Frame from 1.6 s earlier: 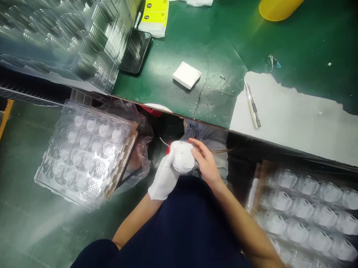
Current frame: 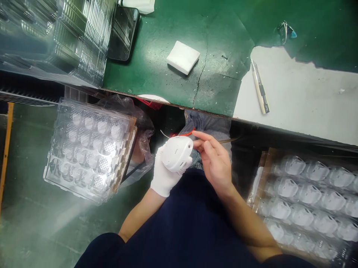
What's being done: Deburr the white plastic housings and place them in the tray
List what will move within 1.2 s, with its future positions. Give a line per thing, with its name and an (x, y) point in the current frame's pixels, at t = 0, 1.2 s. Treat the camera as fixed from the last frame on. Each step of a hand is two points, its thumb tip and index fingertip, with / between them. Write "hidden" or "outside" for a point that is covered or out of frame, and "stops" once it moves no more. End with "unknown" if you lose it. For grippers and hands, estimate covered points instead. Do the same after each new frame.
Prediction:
white plastic housing: (177, 153) (184, 159)
right hand: (204, 140)/(191, 133) (195, 147)/(191, 138)

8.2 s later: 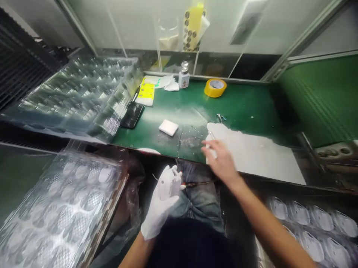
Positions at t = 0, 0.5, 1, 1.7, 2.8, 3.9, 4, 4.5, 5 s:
metal utility knife: (213, 141) (196, 174) (178, 198) (177, 199) (177, 200) (186, 178) (181, 186) (175, 199) (177, 196)
left hand: (178, 193)/(169, 168) (165, 185)/(162, 168) (171, 187)/(162, 167) (171, 186)/(165, 171) (172, 185)/(168, 170) (162, 180)/(164, 172) (156, 176)/(162, 171) (166, 183)/(162, 173) (160, 181)/(163, 171)
right hand: (200, 152)/(198, 148) (191, 175)/(188, 166) (181, 201)/(170, 189) (182, 205)/(171, 189) (183, 205)/(170, 189) (178, 183)/(177, 181) (178, 191)/(174, 191) (174, 201)/(174, 213) (178, 199)/(175, 202)

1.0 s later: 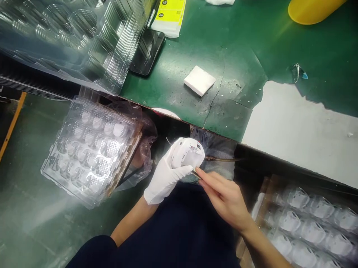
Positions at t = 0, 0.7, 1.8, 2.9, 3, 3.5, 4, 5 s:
metal utility knife: (197, 174) (196, 175) (197, 177) (211, 155) (203, 163) (193, 173) (196, 171) (199, 168)
left hand: (194, 167)/(184, 137) (195, 165)/(187, 143) (197, 165)/(191, 143) (183, 154)/(185, 144) (175, 148)/(182, 142) (186, 158)/(182, 144) (180, 156)/(184, 143) unknown
right hand: (203, 182)/(192, 169) (203, 186)/(194, 170) (205, 187)/(193, 170) (203, 161)/(200, 157) (201, 170)/(194, 167) (193, 178)/(190, 187) (198, 178)/(193, 178) (203, 174)/(196, 161)

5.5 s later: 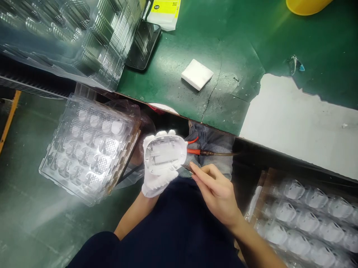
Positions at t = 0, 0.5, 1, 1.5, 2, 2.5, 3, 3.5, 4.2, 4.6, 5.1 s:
white plastic housing: hidden (163, 152) (162, 149) (146, 142) (151, 148) (154, 149) (156, 143) (156, 144) (152, 141) (156, 142) (153, 143)
orange air blow gun: (191, 149) (191, 149) (191, 149) (179, 146) (197, 167) (205, 163) (209, 167) (206, 167) (211, 163) stops
metal utility knife: (190, 170) (191, 175) (265, 109) (266, 114) stops
right hand: (196, 175)/(187, 163) (196, 177)/(186, 165) (258, 110)/(260, 105) (191, 152)/(186, 142) (209, 167)/(211, 171) (214, 168)/(216, 173) (220, 170)/(219, 175) (216, 169)/(215, 174) (219, 166)/(219, 170) stops

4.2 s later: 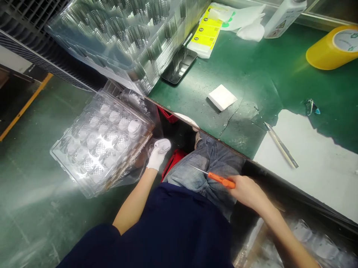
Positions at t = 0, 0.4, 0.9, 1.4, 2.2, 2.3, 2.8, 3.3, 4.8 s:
white plastic housing: (163, 146) (165, 148) (163, 148) (166, 150) (206, 168) (210, 168) (213, 170) (213, 171) (203, 174)
orange air blow gun: (222, 180) (221, 181) (221, 181) (215, 177) (192, 155) stops
left hand: (163, 142)/(164, 141) (161, 141)/(163, 142) (164, 145)/(164, 145) (166, 153)/(165, 154) (199, 154)/(199, 148) (201, 158)/(201, 148) (207, 168)/(203, 151) (208, 174)/(200, 153) (199, 162)/(201, 155)
right hand: (227, 185)/(226, 189) (227, 185)/(224, 189) (226, 185)/(226, 190) (221, 181)/(221, 184) (213, 171)/(210, 156) (218, 171)/(212, 158) (219, 174)/(212, 162) (214, 183)/(218, 173) (222, 169)/(208, 170)

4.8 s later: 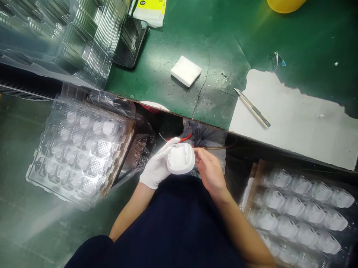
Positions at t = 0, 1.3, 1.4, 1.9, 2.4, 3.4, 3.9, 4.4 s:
white plastic housing: (181, 159) (189, 163) (188, 160) (187, 158) (258, 191) hidden hidden hidden
white plastic housing: hidden hidden hidden hidden hidden hidden outside (191, 171)
left hand: (173, 147)/(178, 140) (187, 161)/(187, 144) (193, 169)/(185, 139) (190, 170)/(180, 139) (211, 174)/(203, 155) unknown
right hand: (196, 148)/(186, 153) (194, 148)/(189, 153) (195, 149)/(189, 153) (200, 155)/(193, 148) (260, 196)/(265, 193) unknown

